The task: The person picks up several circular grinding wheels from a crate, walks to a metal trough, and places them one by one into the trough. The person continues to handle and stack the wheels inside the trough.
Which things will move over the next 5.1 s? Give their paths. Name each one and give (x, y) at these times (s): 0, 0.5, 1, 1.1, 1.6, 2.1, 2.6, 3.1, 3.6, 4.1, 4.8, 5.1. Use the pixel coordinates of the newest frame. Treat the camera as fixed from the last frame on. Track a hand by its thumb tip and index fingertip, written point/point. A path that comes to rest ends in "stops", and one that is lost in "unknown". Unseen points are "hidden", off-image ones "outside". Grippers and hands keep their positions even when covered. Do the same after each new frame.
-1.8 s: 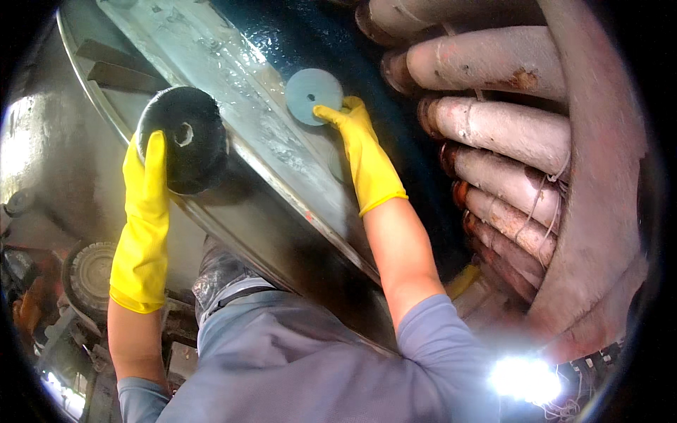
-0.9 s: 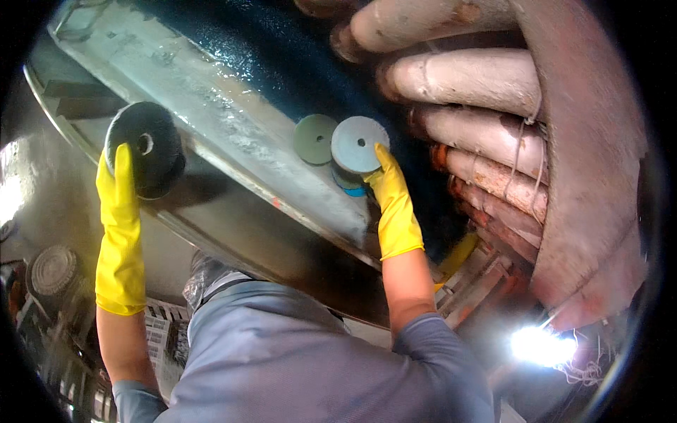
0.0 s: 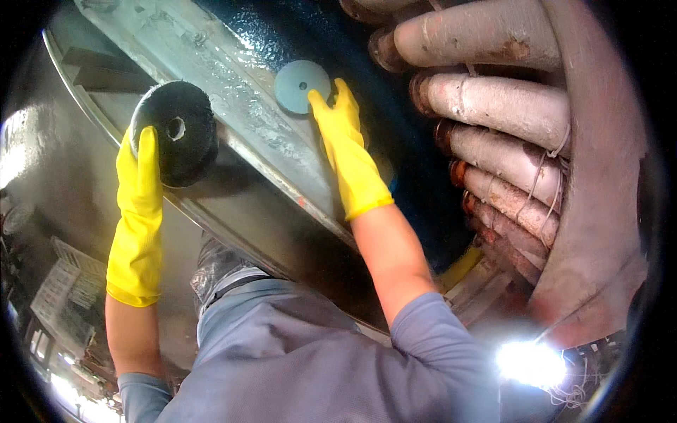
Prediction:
white grinding wheel with black backing: (175, 131) (199, 114) (220, 106) (231, 108) (325, 114) (384, 179) (438, 193) (422, 194) (398, 189) (306, 209) (323, 201) (389, 171)
white grinding wheel with black backing: hidden (191, 116) (184, 112) (187, 102) (194, 111) (198, 111) (198, 110) (198, 108) (200, 109) (222, 135) (260, 177) (197, 153)
left hand: (148, 128)/(152, 107) (204, 139)/(193, 100) (211, 144)/(194, 101) (198, 134)/(189, 99) (180, 121)/(184, 93) (180, 119)/(186, 92) (180, 116)/(186, 89) (179, 114)/(184, 87) (183, 119)/(195, 96) (279, 207)/(274, 196) (257, 185)/(250, 167) (188, 152)/(186, 138)
right hand: (311, 92)/(334, 80) (164, 157)/(213, 90) (230, 99)/(237, 72) (253, 96)/(255, 73) (365, 107)/(356, 91) (405, 175)/(394, 162) (433, 198)/(428, 176) (416, 196)/(392, 176) (401, 192)/(385, 171) (334, 193)/(322, 160) (356, 199)/(341, 180) (414, 176)/(404, 165)

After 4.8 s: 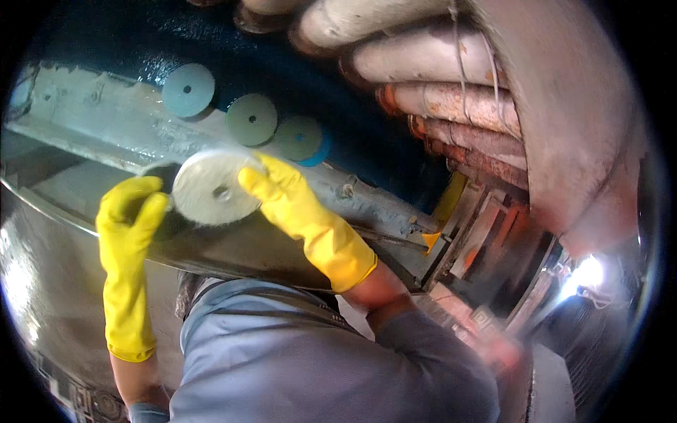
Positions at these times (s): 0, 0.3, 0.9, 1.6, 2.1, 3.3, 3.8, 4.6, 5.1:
white grinding wheel with black backing: (219, 188) (316, 128) (357, 103) (379, 101) stops
white grinding wheel with black backing: (161, 192) (117, 196) (108, 196) (107, 195) (107, 194) (110, 195) (115, 193) (140, 185) (185, 209)
left hand: (159, 200)/(151, 187) (109, 199)/(104, 188) (103, 190)/(92, 183) (100, 188)/(91, 184) (101, 189)/(90, 184) (103, 191)/(92, 187) (109, 192)/(99, 185) (120, 185)/(107, 164) (159, 195)/(150, 171)
right hand: (247, 172)/(234, 159) (331, 121)/(322, 115) (367, 118)/(354, 106) (388, 114)/(381, 97) (393, 106)/(386, 89) (412, 96)/(404, 78) (409, 93)/(404, 79) (177, 234)/(153, 186) (211, 215)/(186, 191)

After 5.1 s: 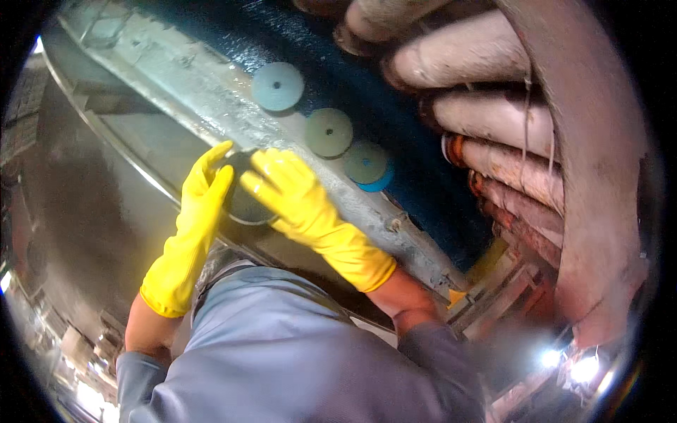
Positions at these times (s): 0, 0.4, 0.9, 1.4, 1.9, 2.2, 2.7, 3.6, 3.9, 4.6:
white grinding wheel with black backing: (248, 190) (253, 226) (262, 222) (269, 221) (265, 236) (255, 236) (340, 150) (400, 81) (398, 77) (395, 76)
left hand: (227, 169)/(224, 145) (250, 190)/(255, 183) (250, 182)/(249, 190) (250, 185)/(250, 196) (254, 195)/(251, 208) (247, 196)/(246, 207) (147, 131)/(135, 117) (154, 124)/(143, 111) stops
right hand: (269, 205)/(255, 175) (270, 236)/(254, 225) (288, 226)/(274, 205) (308, 218)/(299, 191) (293, 248)/(273, 218) (289, 262)/(269, 224) (374, 149)/(365, 140) (417, 76)/(413, 70) (418, 76)/(412, 65) (428, 88)/(416, 65)

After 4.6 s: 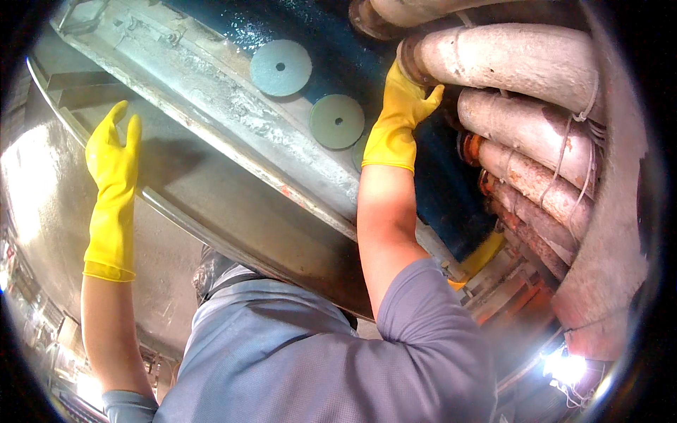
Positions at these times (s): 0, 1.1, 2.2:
white grinding wheel with black backing: (409, 61) (418, 66) (427, 65)
right hand: (449, 79)/(437, 52) (445, 76)/(420, 55) (388, 149)/(402, 148)

